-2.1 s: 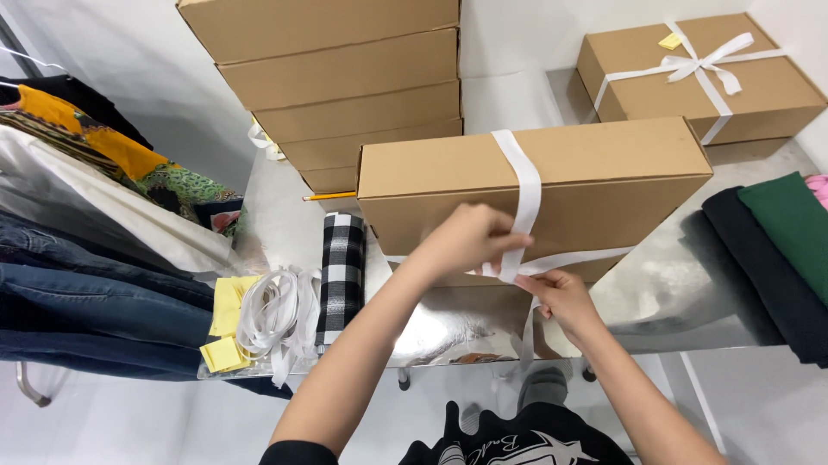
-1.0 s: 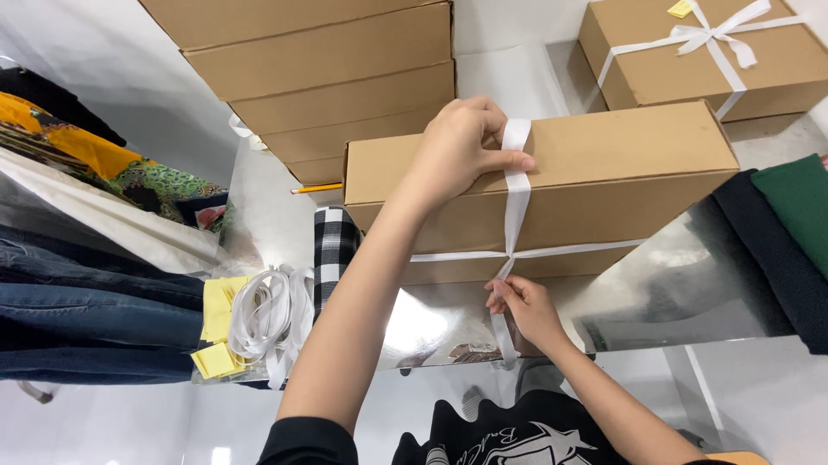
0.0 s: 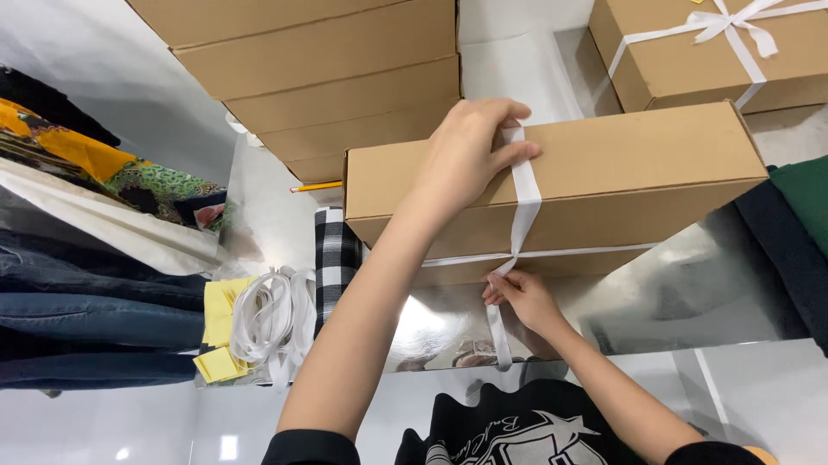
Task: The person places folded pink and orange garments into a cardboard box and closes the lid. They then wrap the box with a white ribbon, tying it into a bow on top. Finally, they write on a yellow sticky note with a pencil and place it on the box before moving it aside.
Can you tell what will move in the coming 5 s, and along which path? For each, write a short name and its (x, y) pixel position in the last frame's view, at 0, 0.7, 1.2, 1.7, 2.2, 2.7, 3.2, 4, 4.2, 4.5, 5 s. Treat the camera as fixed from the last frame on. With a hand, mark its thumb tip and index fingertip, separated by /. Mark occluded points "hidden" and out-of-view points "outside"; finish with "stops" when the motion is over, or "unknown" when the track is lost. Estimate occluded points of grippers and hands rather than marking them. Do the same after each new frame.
cardboard box: (550, 191) (552, 213) (566, 211) (521, 215) (493, 318) (539, 300) (540, 261) (534, 255) stops
white ribbon: (515, 253) (514, 264) (513, 264) (460, 270) (546, 202) (496, 236) (510, 244) (543, 249) (545, 248) (533, 241) (526, 243)
left hand: (534, 151)/(523, 114) (542, 247)/(538, 152) (515, 239)/(522, 130) (402, 278)/(432, 139) (408, 367)/(446, 252) (523, 359)/(524, 301) (528, 336)/(549, 334) (533, 328)/(527, 301) (535, 324)/(519, 287) (535, 317)/(519, 282) (536, 324)/(505, 286)
right hand: (491, 275)/(486, 287) (485, 279)/(481, 281) (508, 295)/(498, 295) (530, 250)/(536, 246) (566, 136)/(556, 129) (568, 69)/(548, 72) (572, 145)/(558, 145) (575, 424)/(562, 385) outside/(548, 427) outside (613, 391)/(597, 378)

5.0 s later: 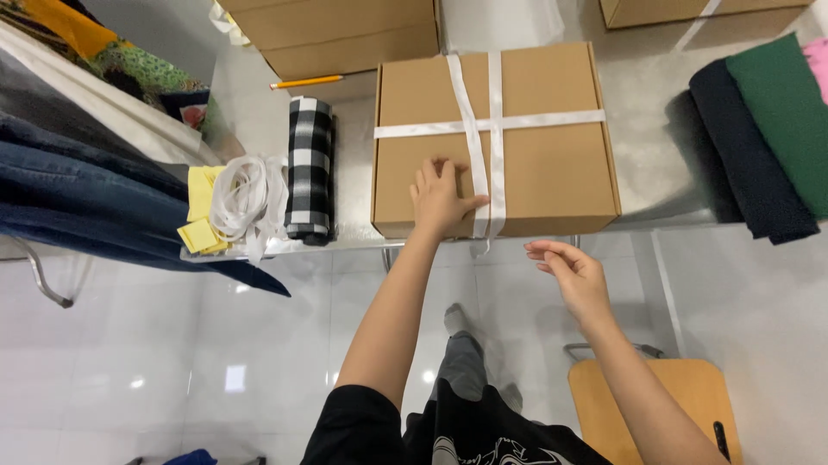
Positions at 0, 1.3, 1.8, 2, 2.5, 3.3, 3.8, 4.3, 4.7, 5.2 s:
left hand: (486, 204)/(462, 171) (474, 153)/(464, 156) (475, 159)/(466, 158) (475, 161)/(466, 159) (482, 158)/(472, 158) (475, 158)/(464, 157) (474, 155)/(465, 156) (474, 156)/(465, 157) (470, 155)/(459, 155) (467, 158)/(457, 149)
right hand: (546, 254)/(533, 244) outside (506, 55)/(497, 33) (520, 82)/(504, 61) (512, 77)/(504, 59) (497, 66)/(492, 61) (497, 61)/(488, 58) (496, 60)/(488, 57) (491, 77)/(484, 65) (482, 186)/(483, 191)

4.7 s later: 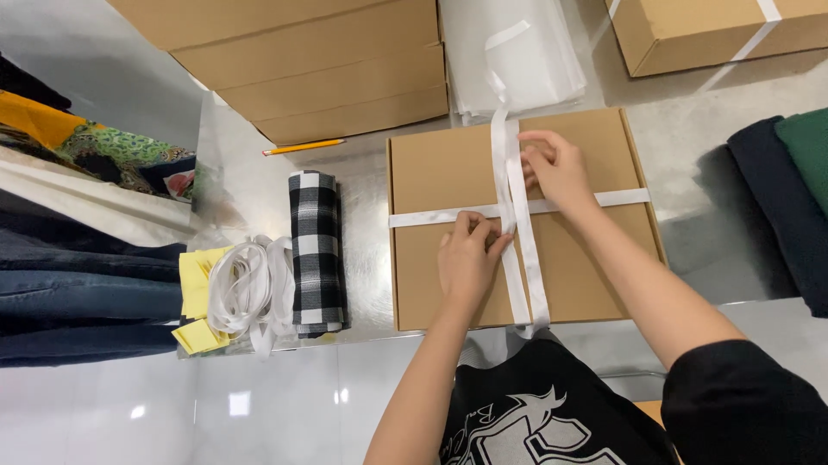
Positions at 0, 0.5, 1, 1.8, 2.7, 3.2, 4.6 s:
white ribbon: (514, 209) (513, 214) (514, 211) (532, 205) (510, 194) (518, 185) (555, 254)
left hand: (508, 239)/(494, 238) (503, 242)/(491, 231) (509, 233)/(503, 236) (552, 95)/(550, 104) (476, 164)/(476, 152) (543, 250)/(540, 219) (548, 401)/(554, 399)
right hand: (527, 151)/(518, 137) (527, 281)/(524, 280) (541, 276)/(535, 270) (550, 246)/(542, 239) (539, 118)/(542, 117) (532, 168)/(538, 162) outside

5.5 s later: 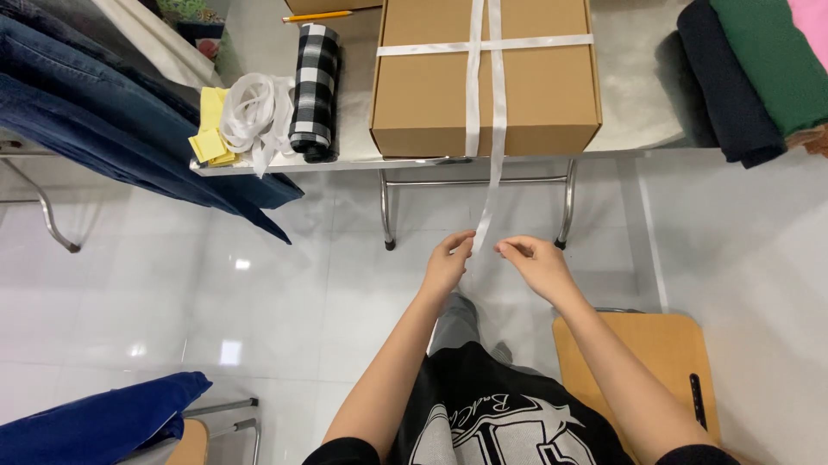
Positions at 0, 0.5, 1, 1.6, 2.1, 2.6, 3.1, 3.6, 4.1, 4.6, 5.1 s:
white ribbon: (489, 58) (484, 35) (479, 45) (475, 32) (486, 32) (491, 44) (483, 32) (479, 28) (481, 31) (480, 31) (485, 49)
left hand: (471, 240)/(475, 235) (432, 135)/(446, 128) (433, 69)/(445, 67) (468, 72)/(473, 78) (465, 126)/(477, 144) (493, 139)/(488, 133) (464, 100)/(481, 122) (451, 73)/(455, 82) (472, 75)/(474, 75) (471, 51)/(465, 52) (483, 32)/(477, 31)
right hand: (500, 243)/(497, 242) (498, 111)/(495, 102) (477, 59)/(472, 64) (484, 97)/(478, 108) (489, 107)/(475, 113) (510, 143)/(505, 147) (485, 90)/(467, 97) (485, 76)/(470, 85) (480, 70)/(466, 80) (475, 68)/(465, 76) (473, 48)/(468, 60)

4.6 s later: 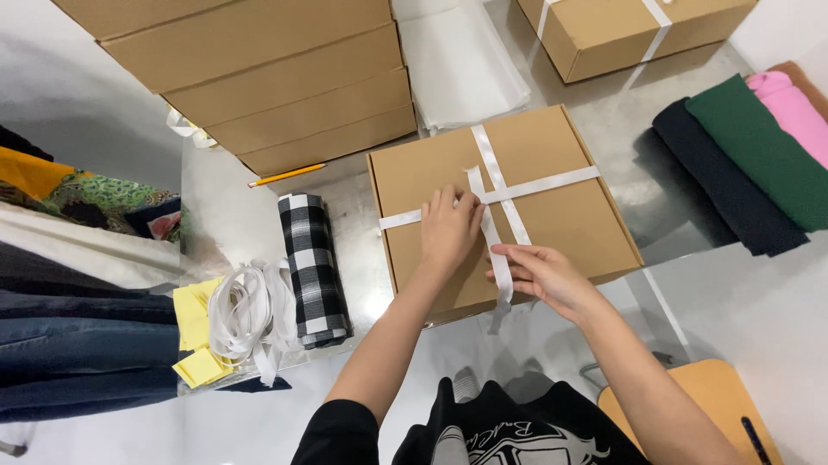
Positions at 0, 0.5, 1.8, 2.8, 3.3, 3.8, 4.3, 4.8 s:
left hand: (480, 208)/(472, 208) (478, 176)/(470, 175) (469, 131)/(462, 137) (526, 212)/(517, 225) (512, 215)/(512, 229) (508, 216)/(502, 232) (480, 206)/(482, 216) (471, 219)/(493, 203)
right hand: (509, 250)/(492, 250) (488, 213)/(478, 216) (450, 125)/(447, 122) (456, 129)/(458, 133) (452, 122)/(468, 136) (471, 101)/(469, 111) (578, 109)/(568, 130) (614, 182)/(602, 195)

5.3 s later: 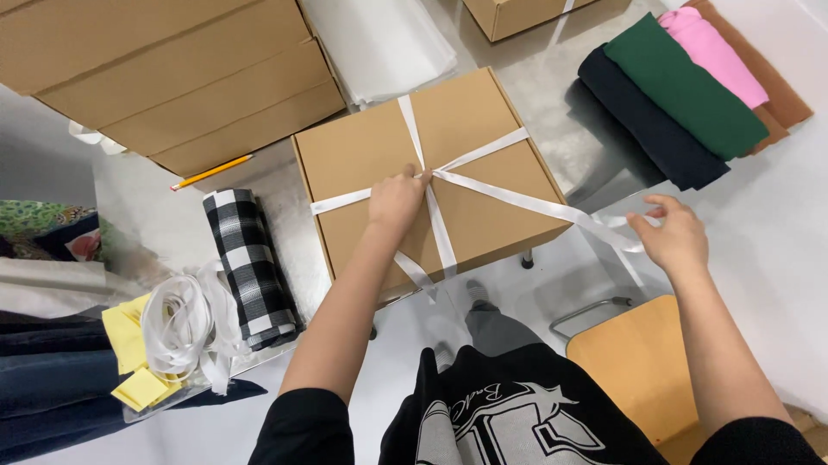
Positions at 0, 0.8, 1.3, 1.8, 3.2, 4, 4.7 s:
left hand: (406, 191)/(427, 170) (408, 190)/(429, 179) (415, 184)/(403, 170) (386, 178)/(390, 181) (427, 163)/(434, 156) stops
right hand: (631, 214)/(643, 201) (450, 187)/(462, 176) (479, 181)/(475, 192) (497, 173)/(492, 186) (429, 163)/(415, 161) (431, 178)/(415, 169) (435, 174)/(438, 157)

